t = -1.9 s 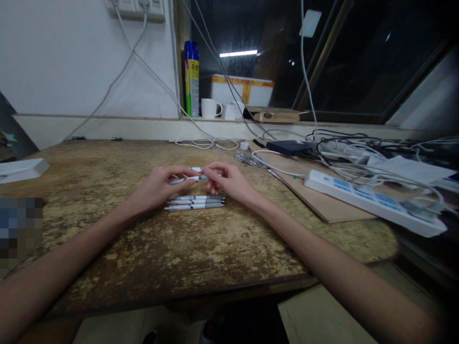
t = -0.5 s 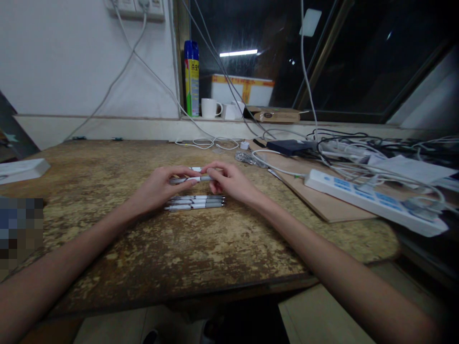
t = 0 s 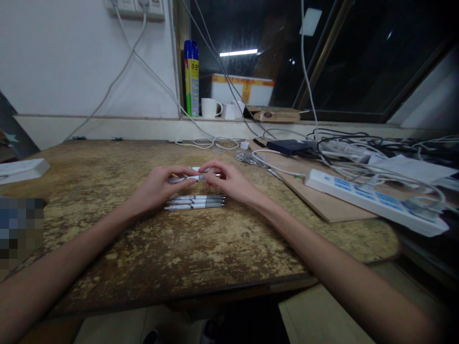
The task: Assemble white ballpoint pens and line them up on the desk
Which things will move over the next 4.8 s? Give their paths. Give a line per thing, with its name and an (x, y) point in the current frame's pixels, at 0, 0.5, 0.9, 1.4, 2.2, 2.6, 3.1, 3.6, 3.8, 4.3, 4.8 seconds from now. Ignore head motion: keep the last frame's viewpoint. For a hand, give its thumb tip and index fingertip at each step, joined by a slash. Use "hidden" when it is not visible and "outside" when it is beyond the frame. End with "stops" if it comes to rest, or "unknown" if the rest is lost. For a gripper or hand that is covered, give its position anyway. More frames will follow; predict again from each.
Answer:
white ballpoint pen with grey grip: (193, 178) (187, 168) (186, 178) (226, 160) (238, 160) (238, 159) (240, 157) (241, 156) (239, 158) (238, 155) (198, 172)
left hand: (197, 182)/(201, 177) (190, 172)/(187, 166) (193, 166)/(199, 169) (188, 163)/(194, 168) (185, 169)/(190, 174) (185, 179)/(190, 178) (185, 181)/(190, 180) (185, 179)/(189, 180) (185, 180)/(190, 180) (186, 177)/(191, 174) (197, 175)/(199, 168)
right hand: (202, 176)/(199, 175) (205, 169)/(200, 168) (201, 165)/(194, 169) (231, 138)/(219, 146) (260, 126)/(236, 137) (262, 126)/(238, 133) (264, 126)/(246, 135) (263, 124)/(241, 135) (261, 125)/(242, 134) (253, 126)/(244, 142) (203, 172)/(201, 172)

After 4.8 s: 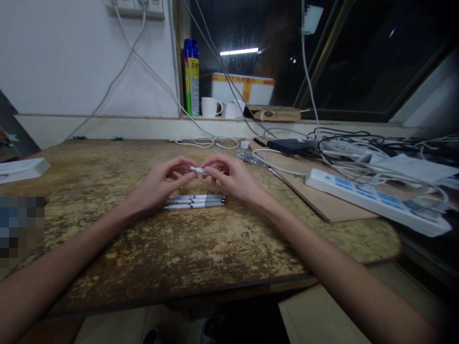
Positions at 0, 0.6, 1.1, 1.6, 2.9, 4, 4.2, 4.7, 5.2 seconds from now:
white ballpoint pen with grey grip: (198, 171) (192, 188) (194, 195) stops
left hand: (197, 175)/(199, 167) (174, 190)/(177, 189) (175, 195)/(180, 195) (179, 183)/(182, 184) (190, 175)/(187, 169) (189, 175)/(189, 178) (190, 176)/(190, 180) (194, 180)/(197, 178) (195, 180)/(198, 179)
right hand: (203, 171)/(201, 171) (209, 189)/(208, 195) (211, 193)/(207, 197) (219, 175)/(225, 188) (212, 171)/(210, 168) (204, 177)/(203, 175) (206, 174)/(204, 177) (203, 179)/(203, 176) (203, 180)/(202, 177)

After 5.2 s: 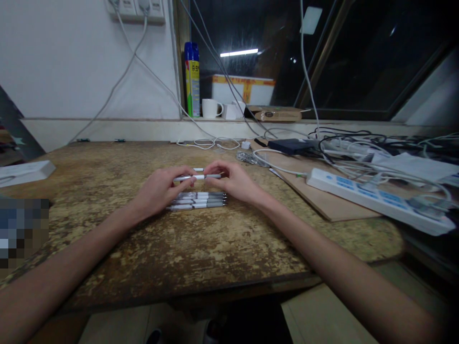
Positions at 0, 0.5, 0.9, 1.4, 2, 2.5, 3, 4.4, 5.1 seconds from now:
white ballpoint pen with grey grip: (199, 177) (198, 176) (199, 175) (197, 169) (191, 169) (190, 170) (176, 168) (187, 170) (190, 172)
left hand: (197, 181)/(199, 180) (193, 176)/(191, 192) (191, 175)/(193, 192) (188, 176)/(198, 170) (184, 173)/(193, 170) (187, 176)/(198, 166) (181, 172)/(185, 168) (186, 174)/(190, 171) (188, 177)/(194, 170)
right hand: (204, 180)/(203, 177) (206, 179)/(205, 174) (212, 176)/(211, 172) (213, 168)/(210, 164) (220, 163)/(217, 164) (214, 163)/(214, 170) (223, 160)/(223, 161) (227, 159)/(226, 167) (216, 165)/(217, 173)

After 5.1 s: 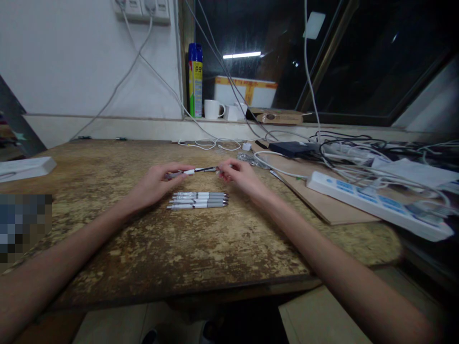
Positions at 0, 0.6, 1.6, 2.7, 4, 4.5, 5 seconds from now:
left hand: (190, 177)/(196, 170) (191, 178)/(196, 171) (192, 177)/(197, 172) (197, 182)/(202, 174) (198, 181)/(200, 176) (196, 180)/(197, 177) (192, 164)/(196, 163)
right hand: (218, 166)/(219, 173) (211, 171)/(214, 179) (215, 167)/(217, 166) (210, 168)/(206, 173) (210, 167)/(206, 172) (207, 172)/(203, 175) (198, 162)/(193, 162)

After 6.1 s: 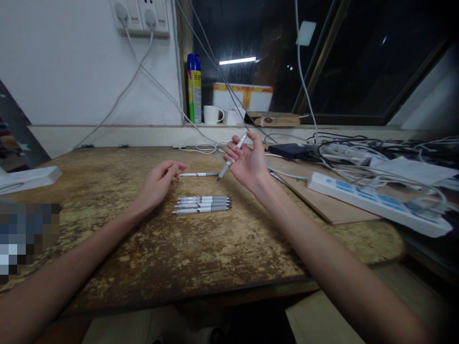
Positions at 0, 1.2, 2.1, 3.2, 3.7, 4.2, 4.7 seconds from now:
white ballpoint pen with grey grip: (234, 155) (224, 155) (199, 189) (201, 194) stops
white ballpoint pen with grey grip: (199, 175) (199, 175) (199, 175) (199, 175) (199, 175) (199, 175) (206, 166)
left hand: (180, 166)/(187, 169) (185, 169)/(190, 169) (191, 190)/(193, 189) (177, 174)/(171, 184) (161, 180)/(172, 173) (192, 173)/(192, 172) (204, 165)/(203, 167)
right hand: (245, 123)/(233, 139) (223, 136)/(221, 145) (212, 191)/(217, 195) (236, 164)/(235, 174) (247, 167)/(240, 163) (231, 168)/(224, 164) (218, 174)/(213, 174)

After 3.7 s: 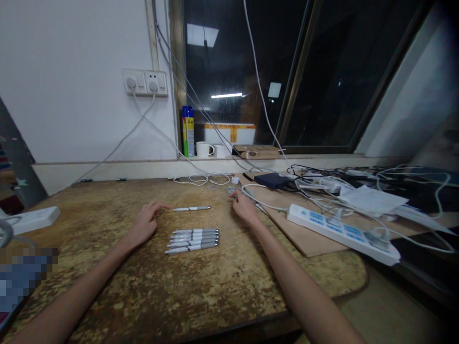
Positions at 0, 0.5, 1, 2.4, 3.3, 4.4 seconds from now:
white ballpoint pen with grey grip: (192, 208) (192, 208) (199, 203) (189, 215) (186, 218) (189, 212)
left hand: (158, 217)/(169, 210) (187, 209)/(188, 207) (197, 205)/(197, 205) (182, 214)/(180, 224) (180, 217)/(175, 230) (178, 214)/(183, 216)
right hand: (237, 200)/(231, 196) (223, 203)/(216, 199) (210, 209)/(206, 209) (198, 215)/(197, 216) (192, 217)/(192, 217) (198, 212)/(196, 209)

